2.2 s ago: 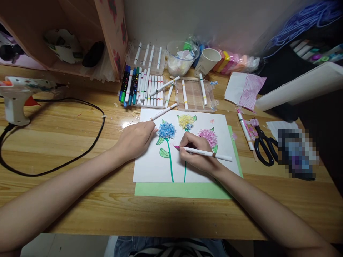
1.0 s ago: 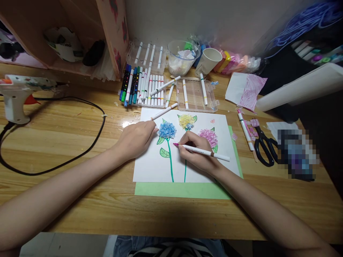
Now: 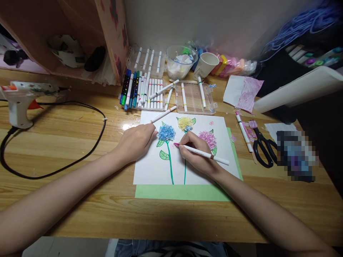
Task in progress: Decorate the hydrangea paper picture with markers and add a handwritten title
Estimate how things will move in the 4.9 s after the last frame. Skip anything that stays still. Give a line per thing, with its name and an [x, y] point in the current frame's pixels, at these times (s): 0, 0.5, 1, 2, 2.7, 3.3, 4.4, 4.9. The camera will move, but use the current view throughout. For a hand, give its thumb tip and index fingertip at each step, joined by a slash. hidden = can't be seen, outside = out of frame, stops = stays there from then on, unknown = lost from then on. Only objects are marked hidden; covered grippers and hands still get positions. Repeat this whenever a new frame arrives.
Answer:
white marker with pink tip: [202, 153] [314, 144] [255, 153] [247, 160] [246, 161] [248, 159] stops
left hand: [156, 133]/[151, 136] [153, 140]/[156, 144] [213, 176]/[212, 170] [213, 176]/[206, 173] stops
right hand: [180, 146]/[184, 149] [273, 119]/[274, 118] [229, 146]/[236, 153] [220, 150]/[229, 159] [219, 152]/[228, 161] [221, 151]/[231, 160] stops

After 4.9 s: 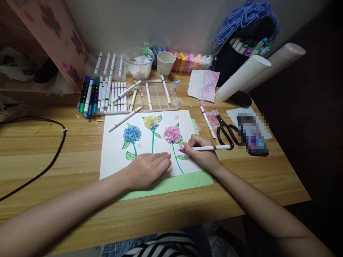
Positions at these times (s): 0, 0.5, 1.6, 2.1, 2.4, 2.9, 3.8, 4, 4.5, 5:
white marker with pink tip: [205, 148] [204, 149] [207, 147] [205, 147] [204, 147] [205, 147] [213, 139] [212, 140] [213, 140] [177, 111]
white marker with brown band: [125, 119] [125, 119] [125, 119] [125, 119] [125, 119] [125, 119] [125, 119] [124, 121] [113, 117] [115, 116]
left hand: [170, 170]/[167, 167] [170, 170]/[168, 167] [170, 169]/[168, 165] [170, 170]/[168, 167] [170, 170]/[167, 167] [170, 170]/[168, 167] [94, 133]/[102, 133] [107, 137]/[118, 132] [102, 132]/[108, 125] [106, 135]/[112, 128]
right hand: [183, 144]/[192, 151] [182, 146]/[192, 153] [186, 144]/[195, 151] [183, 143]/[192, 151] [182, 143]/[191, 150] [183, 142]/[191, 150] [201, 129]/[204, 132] [200, 129]/[202, 132] [198, 130]/[198, 134] [161, 113]/[170, 116]

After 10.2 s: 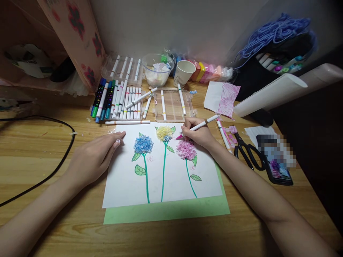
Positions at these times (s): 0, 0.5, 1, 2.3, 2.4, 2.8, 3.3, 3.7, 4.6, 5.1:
white marker with pink tip: [197, 127] [197, 127] [196, 126] [228, 114] [240, 113] [237, 132] [207, 146] [205, 140] stops
hydrangea picture on white paper: [165, 158] [165, 158] [165, 158] [165, 158] [168, 160] [169, 161] stops
left hand: [119, 145]/[126, 134] [118, 145]/[126, 134] [119, 145]/[127, 134] [98, 137]/[108, 147] [100, 139]/[109, 149] [103, 144]/[112, 151] [113, 151]/[122, 156] stops
right hand: [180, 130]/[190, 133] [181, 129]/[191, 133] [179, 126]/[189, 132] [214, 105]/[216, 117] [226, 103]/[226, 117] [224, 121]/[221, 127] [193, 146]/[192, 147] [190, 141]/[190, 143] stops

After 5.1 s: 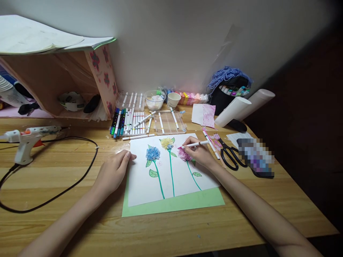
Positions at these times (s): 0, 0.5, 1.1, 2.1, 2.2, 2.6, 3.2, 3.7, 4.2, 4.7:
white marker with pink tip: [194, 144] [194, 144] [197, 149] [181, 172] [182, 171] [183, 172] [183, 172] [184, 172] [221, 165] [217, 165]
right hand: [185, 147]/[185, 148] [185, 146]/[186, 148] [184, 150]/[181, 149] [170, 171]/[170, 170] [170, 170]/[170, 170] [171, 171]/[171, 172] [171, 171]/[171, 172] [172, 171]/[173, 174] [200, 160]/[207, 164] [199, 160]/[208, 168]

